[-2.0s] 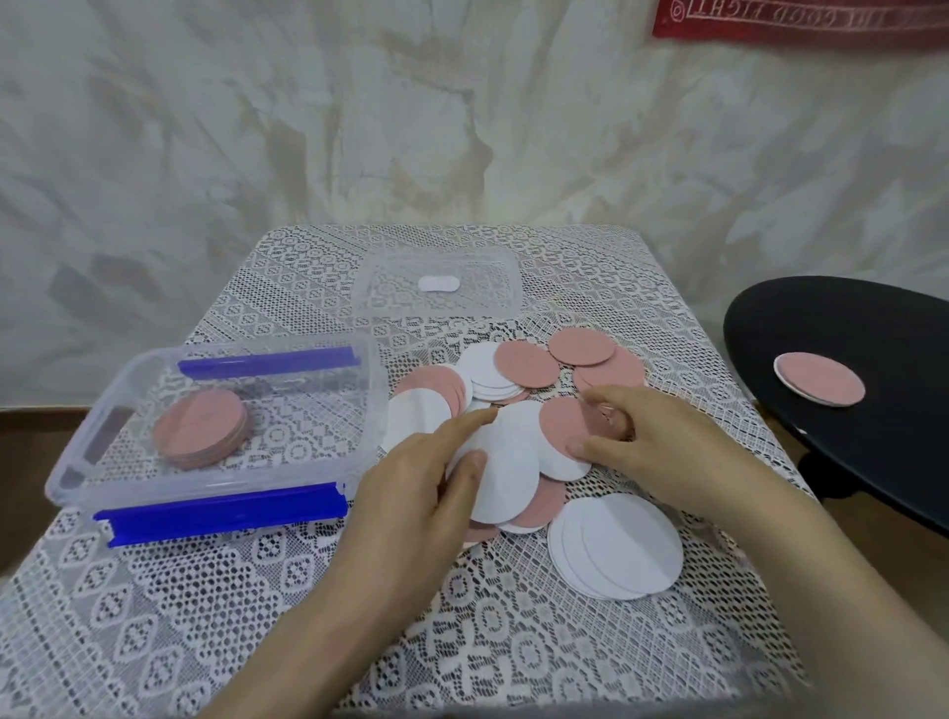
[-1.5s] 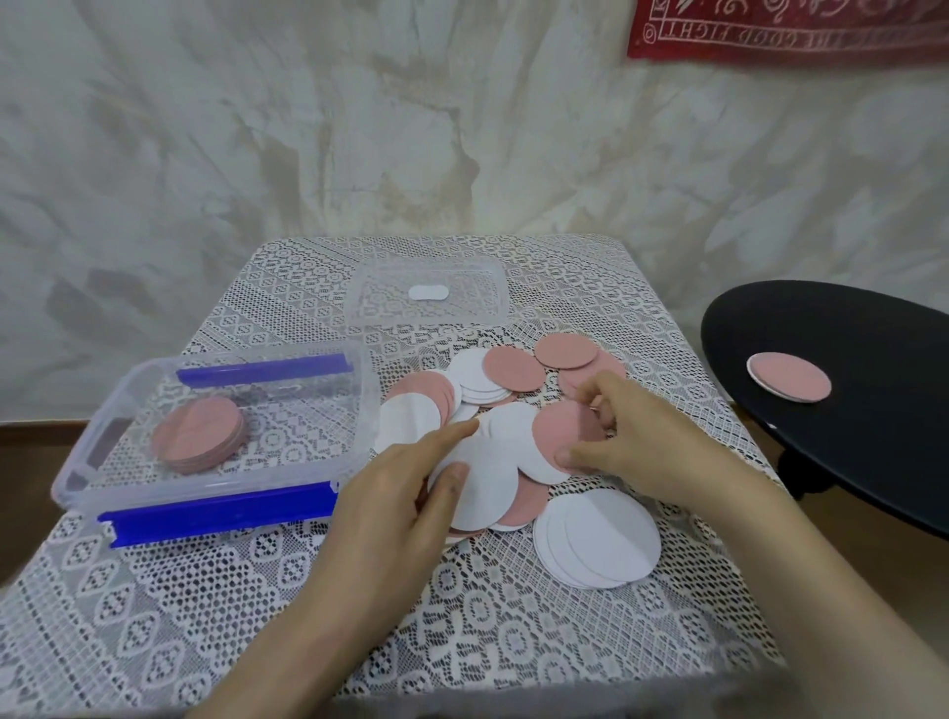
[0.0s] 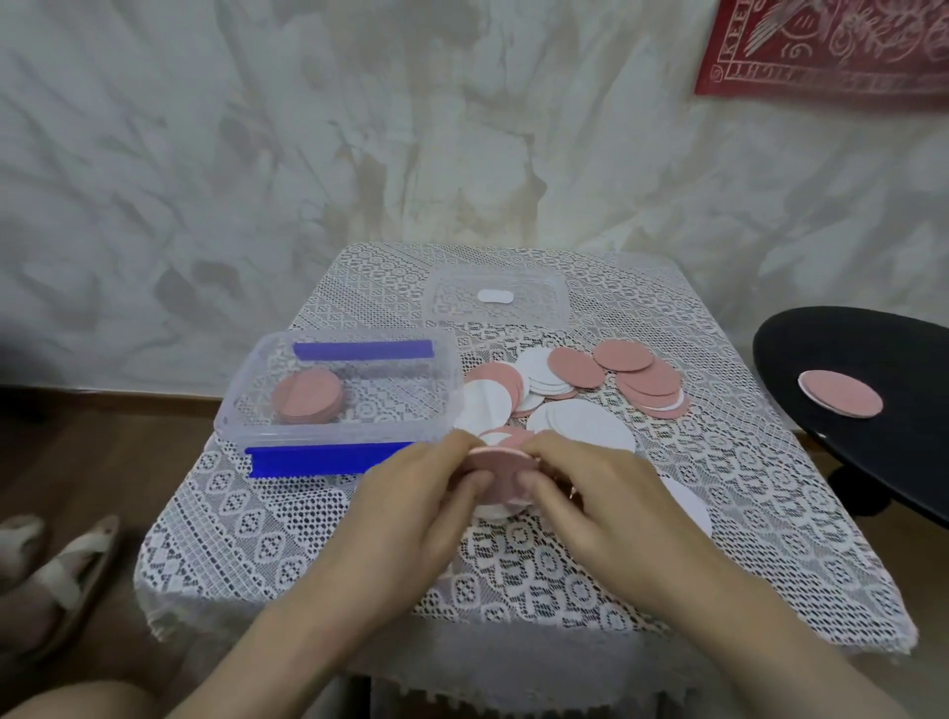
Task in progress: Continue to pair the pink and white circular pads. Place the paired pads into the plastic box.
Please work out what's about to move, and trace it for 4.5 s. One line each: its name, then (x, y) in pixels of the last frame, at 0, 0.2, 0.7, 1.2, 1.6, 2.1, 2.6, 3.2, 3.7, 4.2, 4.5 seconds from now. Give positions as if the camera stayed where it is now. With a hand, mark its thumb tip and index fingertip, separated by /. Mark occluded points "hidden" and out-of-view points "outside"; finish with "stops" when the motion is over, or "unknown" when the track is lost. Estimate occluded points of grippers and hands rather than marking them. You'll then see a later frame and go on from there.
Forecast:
pink round pad: (500, 474) (415, 426) (300, 368) (312, 389) (300, 387) (307, 387) (315, 385) stops
left hand: (488, 477)/(491, 473) (414, 428)/(412, 430) (242, 373)/(242, 347) (272, 392)/(239, 336) (270, 395)/(238, 339) (271, 391)/(245, 335) (322, 375)/(314, 357) (568, 431)/(555, 431) (561, 448)/(557, 424) (559, 454)/(551, 424) (556, 469)/(553, 438)
right hand: (522, 475)/(515, 479) (449, 417)/(444, 428) (334, 355)/(329, 359) (330, 373)/(327, 363) (301, 422)/(319, 379) (322, 405)/(313, 377) (359, 361)/(382, 346) (601, 439)/(596, 417) (593, 448)/(603, 414) (576, 441)/(589, 397) (599, 424)/(624, 412)

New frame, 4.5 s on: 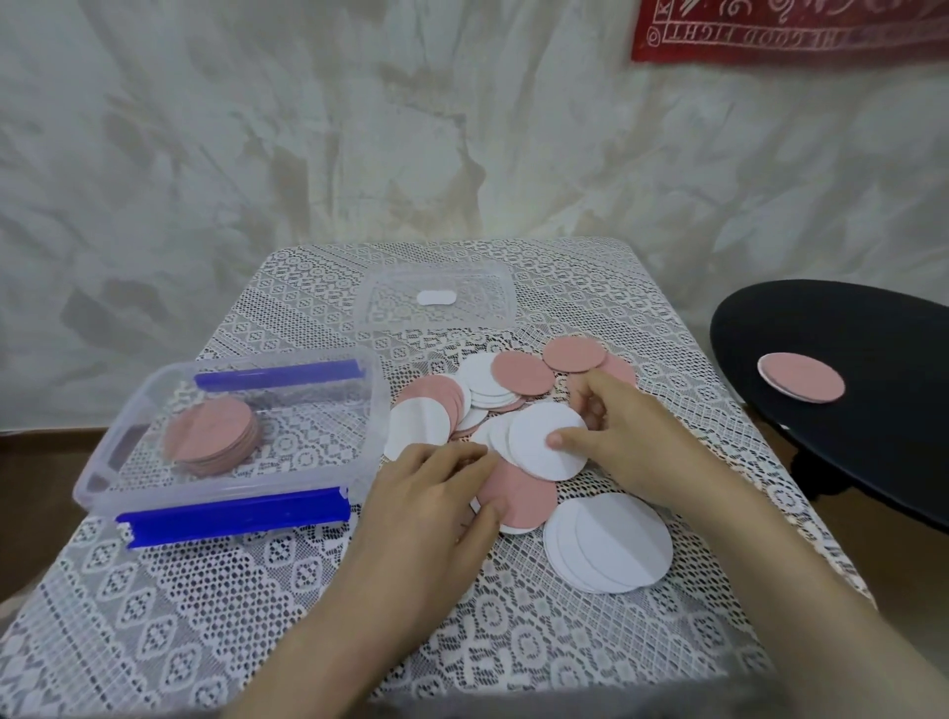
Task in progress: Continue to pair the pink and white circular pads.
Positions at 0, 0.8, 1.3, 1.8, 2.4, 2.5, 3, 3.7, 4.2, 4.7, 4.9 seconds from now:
white round pad: (547, 440) (508, 487) (498, 488) (496, 480) hidden hidden hidden hidden hidden hidden hidden
white round pad: hidden hidden (552, 444) (563, 423) (497, 487) (493, 487) (479, 483) (472, 484) hidden hidden hidden
white round pad: hidden hidden hidden hidden hidden hidden (550, 440) (556, 423) (497, 535) (478, 549) (476, 562)
left hand: (497, 500)/(495, 460) (504, 477)/(494, 476) (492, 470)/(497, 453) (479, 465)/(488, 435) (495, 480)/(504, 444) (489, 478)/(502, 443) (469, 470)/(482, 425) (464, 471)/(484, 429) (490, 543)/(514, 485) (476, 563)/(487, 537) (467, 567)/(473, 555)
right hand: (546, 438)/(572, 422) (534, 452)/(538, 468) (534, 465)/(555, 409) (587, 395)/(586, 411) (518, 471)/(530, 458) (517, 466)/(530, 457) (540, 440)/(553, 406) (573, 406)/(557, 417) (513, 530)/(496, 516) (505, 555)/(509, 556) (493, 565)/(527, 572)

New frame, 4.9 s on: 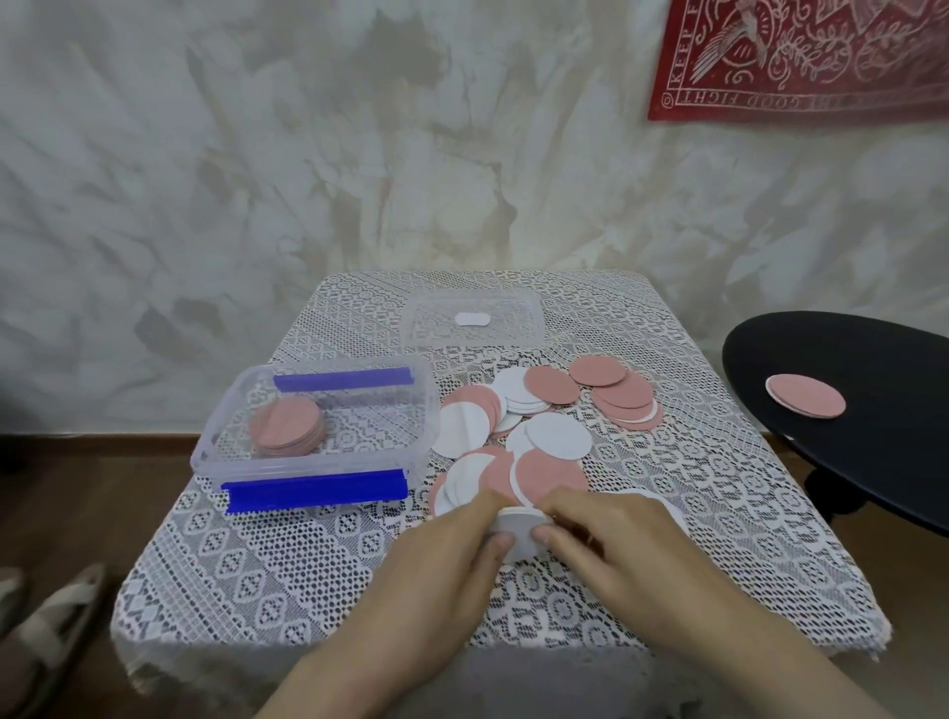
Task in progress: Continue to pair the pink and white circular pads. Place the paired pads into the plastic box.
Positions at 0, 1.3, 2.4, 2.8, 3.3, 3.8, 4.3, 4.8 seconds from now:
white round pad: (519, 532) (295, 428) (284, 417) stops
white round pad: (559, 436) (559, 436) (559, 436) (559, 436) (559, 436) (559, 436) (555, 432) (587, 435)
left hand: (513, 533)/(517, 526) (228, 422)/(216, 375) (232, 419)/(221, 385) (354, 400)/(342, 381) (543, 444)/(525, 429) (544, 462)/(530, 449) (537, 467)/(527, 445) (537, 470)/(525, 453)
right hand: (535, 532)/(563, 541) (314, 410)/(311, 408) (286, 419)/(306, 389) (380, 395)/(398, 369) (583, 449)/(599, 428) (581, 447)/(582, 446) (546, 443)/(581, 448) (596, 420)/(605, 429)

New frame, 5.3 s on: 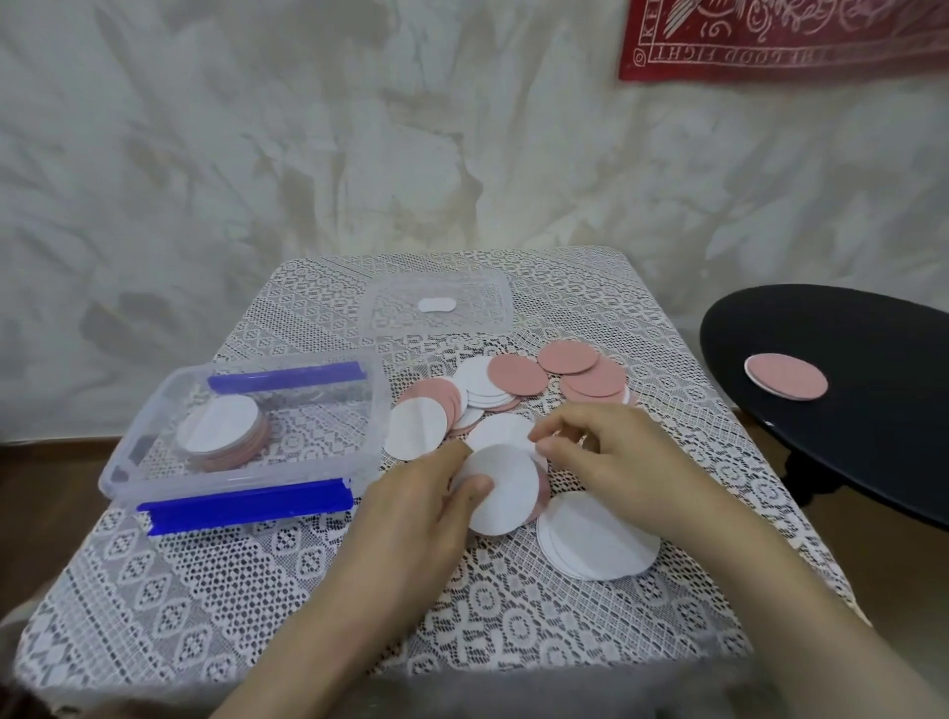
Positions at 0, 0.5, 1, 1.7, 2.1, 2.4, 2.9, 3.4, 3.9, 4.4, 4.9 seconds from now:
white round pad: (497, 488) (471, 476) (470, 485) hidden hidden hidden hidden hidden hidden hidden hidden
pink round pad: (543, 488) (528, 458) (525, 476) (453, 483) (454, 484) (448, 499) hidden hidden hidden hidden hidden
white round pad: hidden (518, 508) (517, 499) (515, 486) (521, 443) (499, 486) (476, 532) (466, 549) (384, 520) (187, 450) (206, 432)
left hand: (487, 471)/(463, 499) (457, 457)/(446, 480) (462, 458)/(484, 480) (440, 467)/(453, 466) (439, 470)/(447, 473) (439, 476)/(463, 490) (462, 528)/(477, 522) (453, 555)/(455, 554) (371, 518)/(365, 521) (166, 454)/(172, 427) (147, 428)/(132, 376)
right hand: (536, 438)/(529, 441) (528, 458)/(558, 446) (535, 459)/(551, 479) (500, 511)/(505, 443) (530, 435)/(539, 448) (517, 479)/(516, 485) (495, 529)/(496, 525) (476, 564)/(508, 578) (404, 524)/(412, 535) (225, 438)/(208, 433) (231, 415)/(223, 408)

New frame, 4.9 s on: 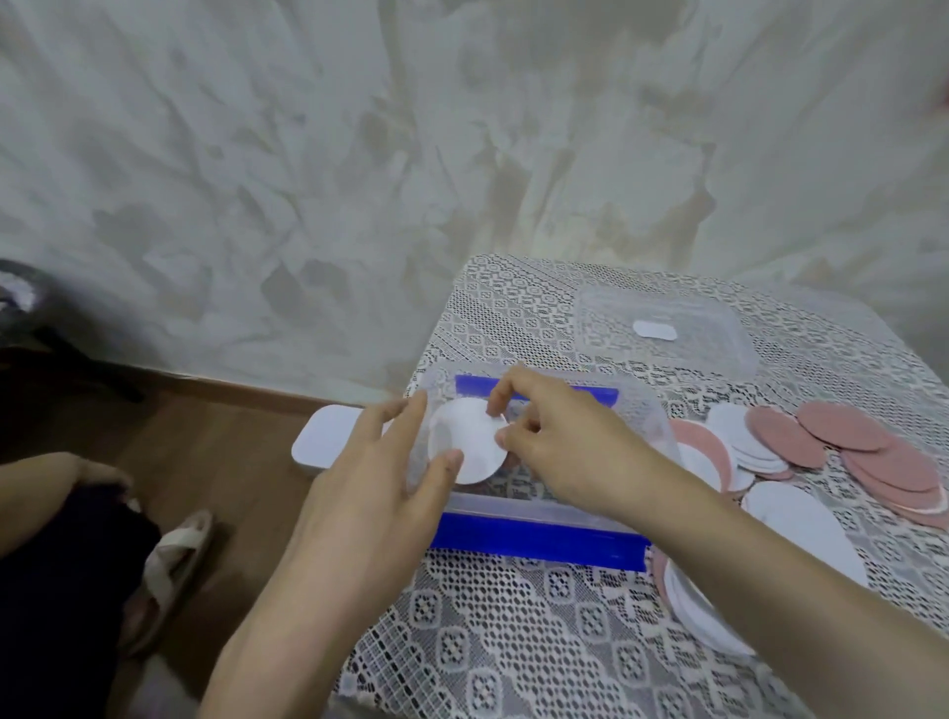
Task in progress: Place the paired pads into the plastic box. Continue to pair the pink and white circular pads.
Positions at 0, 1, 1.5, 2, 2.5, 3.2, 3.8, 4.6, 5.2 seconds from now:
small stack of white pads: outside outside outside outside outside outside (920, 550) outside (920, 599)
left hand: (456, 434)/(424, 368) (444, 448)/(427, 377) (480, 409)/(459, 362) (762, 445)/(734, 391) (833, 563)/(784, 527) (849, 607)/(799, 561) (841, 573)/(813, 478) outside/(900, 591) (823, 540)/(821, 544)
right hand: (498, 426)/(492, 417) (479, 457)/(484, 416) (527, 426)/(539, 399) (851, 466)/(844, 440) (929, 574)/(916, 548) outside (848, 501)/(823, 469) (907, 545)/(890, 556) (836, 548)/(839, 499)

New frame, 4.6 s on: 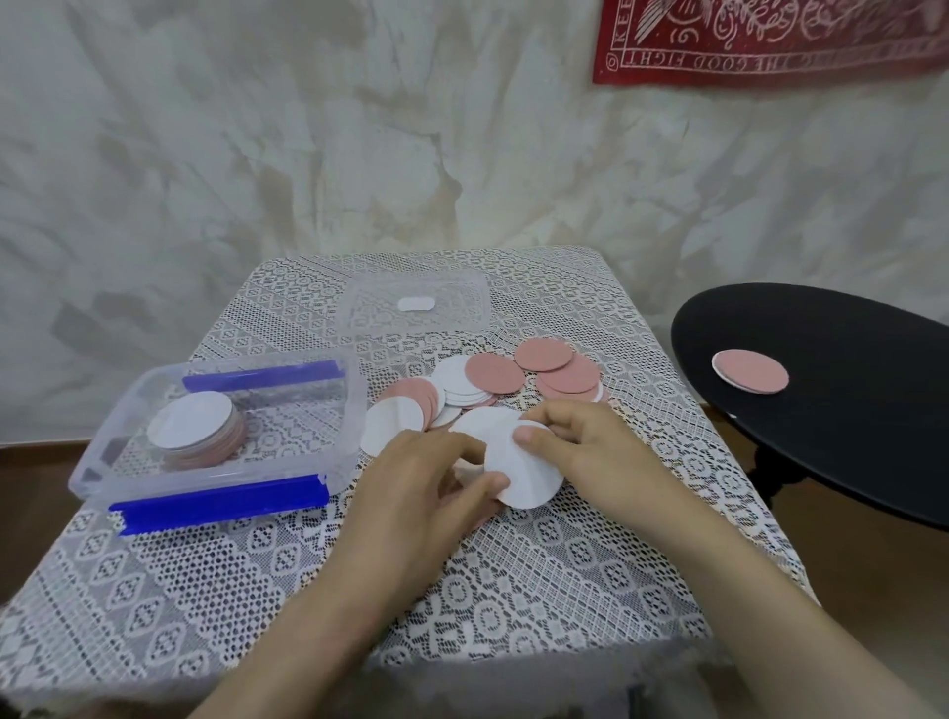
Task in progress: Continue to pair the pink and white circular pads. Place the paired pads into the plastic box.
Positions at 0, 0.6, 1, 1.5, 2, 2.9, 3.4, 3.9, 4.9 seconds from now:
small stack of white pads: (523, 464) (459, 467) (454, 458) (453, 494) hidden hidden hidden hidden hidden
white round pad: hidden (503, 432) (528, 414) (480, 455) (449, 457) (448, 482) hidden hidden hidden
white round pad: hidden hidden hidden hidden (493, 427) (494, 460) (505, 525) (484, 530) (170, 435)
left hand: (507, 471)/(492, 465) (445, 442)/(450, 446) (439, 437)/(446, 452) (442, 439)/(466, 448) (443, 444)/(451, 426) (453, 451)/(472, 426) (497, 528)/(509, 487) (462, 536)/(485, 507) (127, 446)/(134, 398)
right hand: (517, 431)/(511, 443) (490, 448)/(509, 411) (534, 404)/(524, 407) (492, 454)/(475, 420) (495, 421)/(499, 399) (505, 448)/(501, 452) (513, 527)/(528, 533) (490, 547)/(506, 551) (194, 416)/(194, 412)

